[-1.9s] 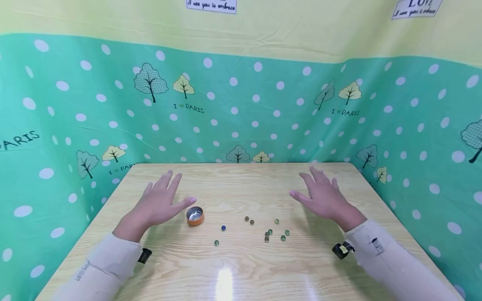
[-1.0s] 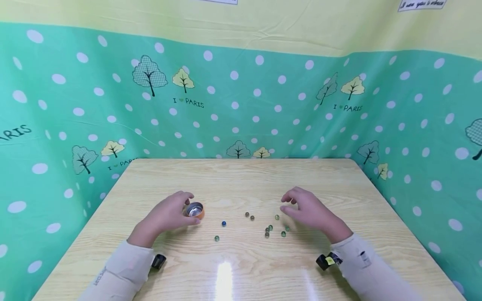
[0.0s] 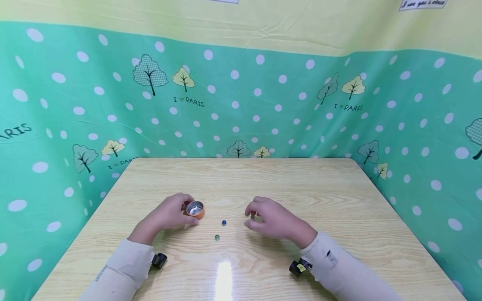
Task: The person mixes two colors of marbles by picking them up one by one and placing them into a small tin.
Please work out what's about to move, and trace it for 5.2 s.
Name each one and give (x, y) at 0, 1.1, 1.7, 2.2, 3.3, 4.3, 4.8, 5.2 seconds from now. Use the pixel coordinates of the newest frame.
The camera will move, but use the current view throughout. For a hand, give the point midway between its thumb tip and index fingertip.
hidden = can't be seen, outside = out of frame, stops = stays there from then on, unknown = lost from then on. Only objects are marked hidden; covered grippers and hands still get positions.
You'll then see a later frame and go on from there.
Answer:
green glass marble: (217, 237) (217, 237) (217, 237) (217, 237) (214, 237) (203, 213) (202, 211) (198, 210)
right hand: (243, 222) (221, 234) (216, 238) (215, 241) (210, 241) (198, 217) (197, 213) (193, 213)

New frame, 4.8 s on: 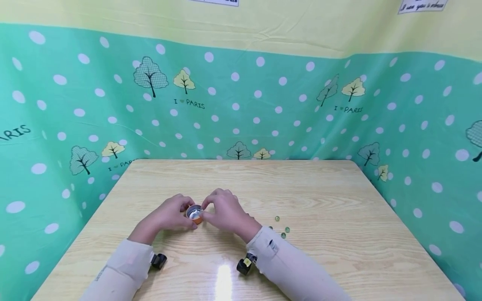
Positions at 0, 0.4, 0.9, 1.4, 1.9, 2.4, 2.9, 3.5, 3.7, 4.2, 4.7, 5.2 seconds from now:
right hand: (196, 215) (193, 215) (193, 215) (193, 216) (193, 215) (196, 214) (201, 216) (209, 220) (212, 221) (219, 222) stops

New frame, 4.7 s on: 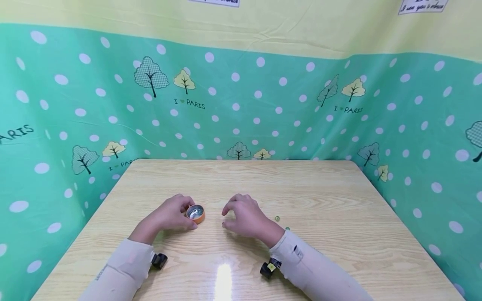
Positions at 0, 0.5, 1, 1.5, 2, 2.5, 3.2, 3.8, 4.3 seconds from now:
blue glass marble: hidden (224, 224) (224, 224) (224, 224) (224, 224) (224, 222) (224, 220) (222, 215) (217, 213)

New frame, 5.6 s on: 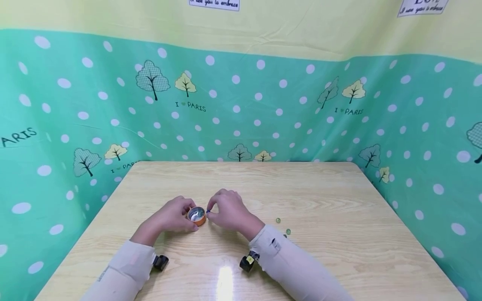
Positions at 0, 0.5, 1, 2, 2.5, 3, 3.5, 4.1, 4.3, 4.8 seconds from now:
blue glass marble: (209, 212) (206, 212) (202, 213) (201, 211) (193, 216) stops
right hand: (203, 215) (200, 216) (197, 217) (196, 216) (201, 217) (208, 218) (213, 221) (227, 218) (233, 216) (242, 217)

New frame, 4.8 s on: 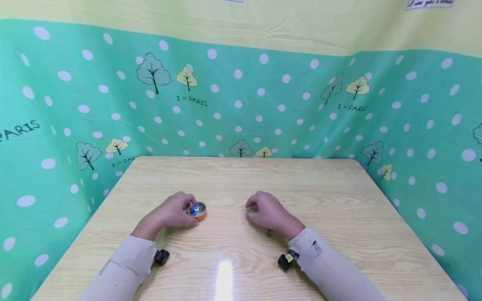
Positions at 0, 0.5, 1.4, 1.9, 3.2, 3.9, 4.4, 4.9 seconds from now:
olive-brown glass marble: (249, 213) (249, 213) (249, 213) (247, 212) (227, 206) (212, 205) (206, 205) (205, 206)
right hand: (243, 213) (245, 216) (245, 217) (243, 216) (221, 210) (207, 208) (202, 208) (199, 209)

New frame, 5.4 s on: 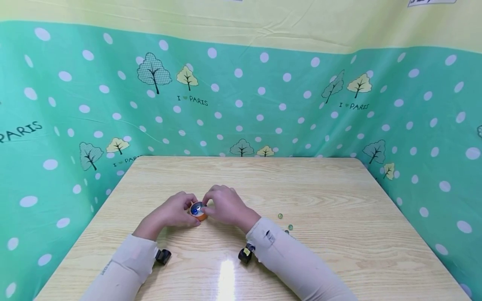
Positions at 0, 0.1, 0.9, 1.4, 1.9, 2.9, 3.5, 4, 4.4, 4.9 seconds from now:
right hand: (199, 209) (199, 210) (224, 216) (244, 218) (263, 211) (280, 217) stops

